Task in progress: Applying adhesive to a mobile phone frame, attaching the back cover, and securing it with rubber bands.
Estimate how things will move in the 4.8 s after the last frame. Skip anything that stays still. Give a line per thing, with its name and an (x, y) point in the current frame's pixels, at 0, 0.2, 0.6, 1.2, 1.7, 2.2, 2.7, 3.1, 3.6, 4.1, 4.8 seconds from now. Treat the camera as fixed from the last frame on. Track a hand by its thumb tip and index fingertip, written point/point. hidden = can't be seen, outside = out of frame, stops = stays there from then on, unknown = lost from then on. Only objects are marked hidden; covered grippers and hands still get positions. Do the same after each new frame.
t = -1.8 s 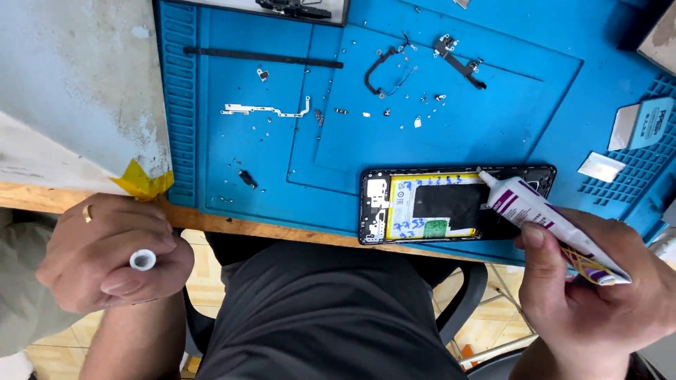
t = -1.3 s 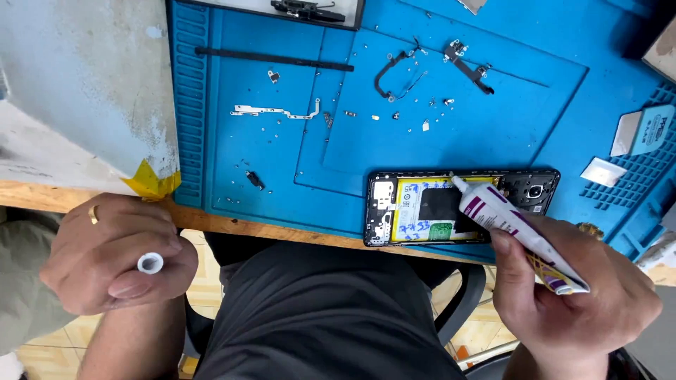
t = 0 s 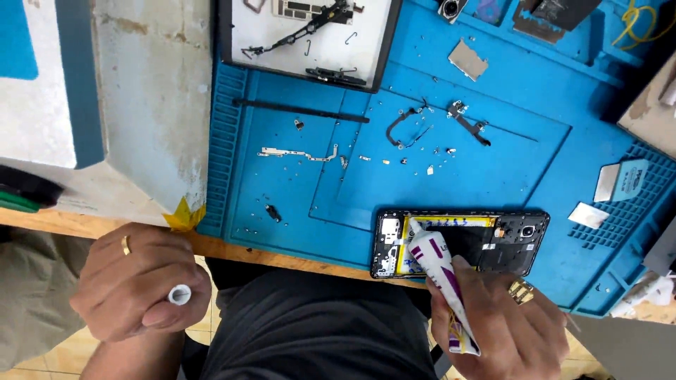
white and purple glue tube: (444, 285) (436, 284) (421, 285) (445, 284) (463, 284) (485, 286) (502, 287) (519, 289) (541, 289) (555, 289) (571, 293)
left hand: (165, 298)/(188, 276) (162, 302)/(186, 278) (162, 303)/(185, 279) (165, 296)/(185, 276) (164, 297)/(188, 273) (167, 284)/(190, 274) (171, 289)/(195, 270) (171, 290)/(194, 268) (181, 282)/(197, 271) (191, 270)/(195, 277) (189, 275)/(189, 270)
right hand: (433, 287)/(459, 265) (427, 285)/(451, 265) (408, 286)/(435, 262) (433, 291)/(460, 267) (448, 295)/(480, 268) (470, 293)/(500, 268) (483, 293)/(520, 272) (507, 288)/(539, 272) (520, 286)/(556, 277) (526, 288)/(571, 279) (546, 287)/(587, 281)

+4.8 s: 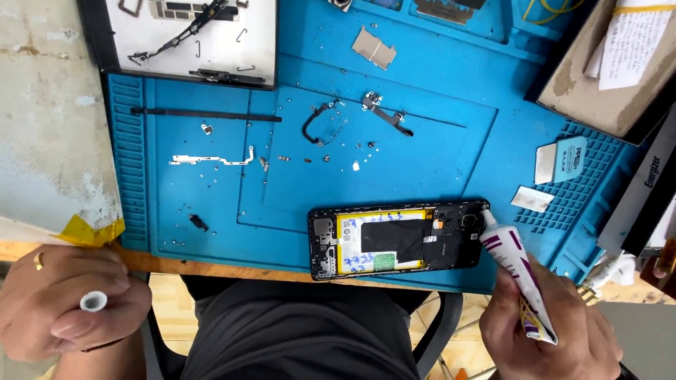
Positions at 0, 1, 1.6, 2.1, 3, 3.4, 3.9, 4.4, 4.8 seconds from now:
white and purple glue tube: (520, 277) outside outside outside outside outside outside outside outside
small white glue cap: (93, 302) hidden outside hidden hidden hidden hidden hidden hidden
left hand: (99, 290)/(110, 283) outside outside outside outside outside outside outside outside
right hand: (496, 272)/(536, 263) outside outside outside outside outside outside outside outside

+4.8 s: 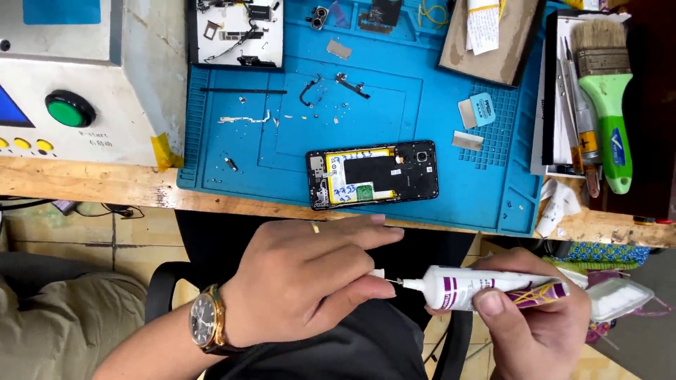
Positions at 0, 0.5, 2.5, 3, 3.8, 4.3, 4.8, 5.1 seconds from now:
white and purple glue tube: (486, 289) (423, 293) outside outside outside hidden hidden hidden
small white glue cap: (377, 274) (240, 365) hidden hidden hidden hidden hidden hidden
dark Oppo phone back cover: hidden hidden hidden hidden hidden (222, 290) (343, 309) (378, 306)
left hand: (389, 289)/(358, 280) (297, 372)/(293, 311) (62, 281)/(38, 254) unknown
right hand: (484, 289)/(474, 272) (395, 306)/(396, 279) unknown

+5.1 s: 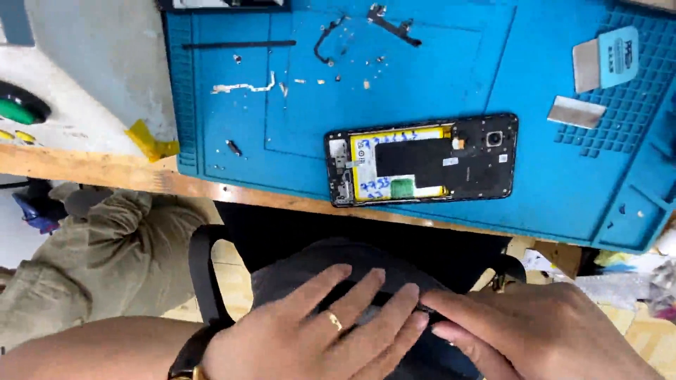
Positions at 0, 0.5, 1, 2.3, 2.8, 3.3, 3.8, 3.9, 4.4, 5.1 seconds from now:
dark Oppo phone back cover: (407, 322) (443, 236) (445, 232) (413, 173) (413, 171) (410, 170) stops
left hand: (395, 351)/(421, 311) (414, 257)/(427, 220) (394, 268)/(426, 228) (418, 179)/(424, 136) (417, 183)/(425, 138) (415, 180)/(422, 137) stops
right hand: (442, 330)/(422, 289) (547, 294)/(522, 273) (520, 324)/(507, 288) (466, 230)/(474, 195) (438, 230)/(473, 164) (450, 239)/(472, 187) (450, 232)/(473, 175) (441, 220)/(473, 162) (442, 237)/(461, 176) (465, 219)/(480, 185)

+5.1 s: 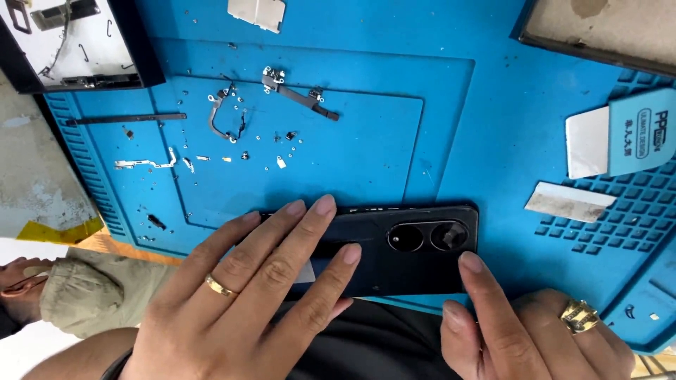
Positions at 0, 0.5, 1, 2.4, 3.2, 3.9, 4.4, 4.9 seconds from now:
black phone body with yellow-edged battery: (364, 248) (364, 248) (364, 248) (364, 248) (342, 245) (347, 255) (338, 272) (345, 313)
dark Oppo phone back cover: (364, 253) (359, 246) (362, 242) (362, 242) (363, 235) (362, 237) (352, 248) (355, 280)
left hand: (357, 299)/(362, 246) (360, 332)/(348, 251) (273, 358)/(249, 309) (247, 333)/(170, 278) (269, 320)/(210, 308) (373, 354)/(353, 286) (370, 347)/(340, 278) (368, 358)/(352, 322)
right hand: (444, 311)/(469, 260) (489, 310)/(485, 260) (517, 325)/(468, 294) (373, 304)/(417, 258) (391, 272)/(435, 265) outside/(444, 320) unknown

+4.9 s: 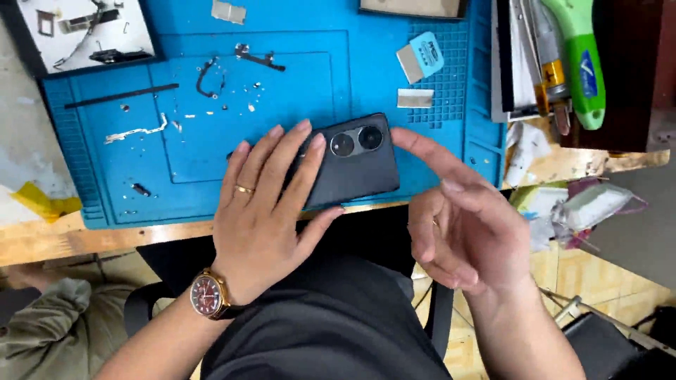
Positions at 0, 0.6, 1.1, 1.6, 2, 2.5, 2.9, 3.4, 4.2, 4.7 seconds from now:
black phone body with yellow-edged battery: (317, 166) (315, 293) (365, 291) (352, 306) (324, 251) (297, 244) (305, 248) (310, 247) (303, 247) (302, 252)
dark Oppo phone back cover: (317, 166) (314, 289) (364, 288) (351, 303) (323, 248) (296, 241) (304, 245) (309, 244) (303, 245) (301, 250)
left hand: (337, 200)/(322, 141) (293, 323)/(329, 264) (241, 352)/(230, 336) outside (231, 302)/(224, 276) (259, 272)/(266, 265) (282, 274)/(275, 267) (285, 273)/(279, 265) (266, 297)/(264, 285) (269, 303)/(257, 307)
right hand: (444, 188)/(390, 136) (324, 312)/(327, 240) (415, 288)/(420, 264) (419, 288)/(416, 268) (358, 262)/(377, 226) (325, 295)/(281, 268) (336, 355)/(296, 271) (341, 324)/(300, 278) (317, 298)/(291, 276) (316, 319)/(297, 294)

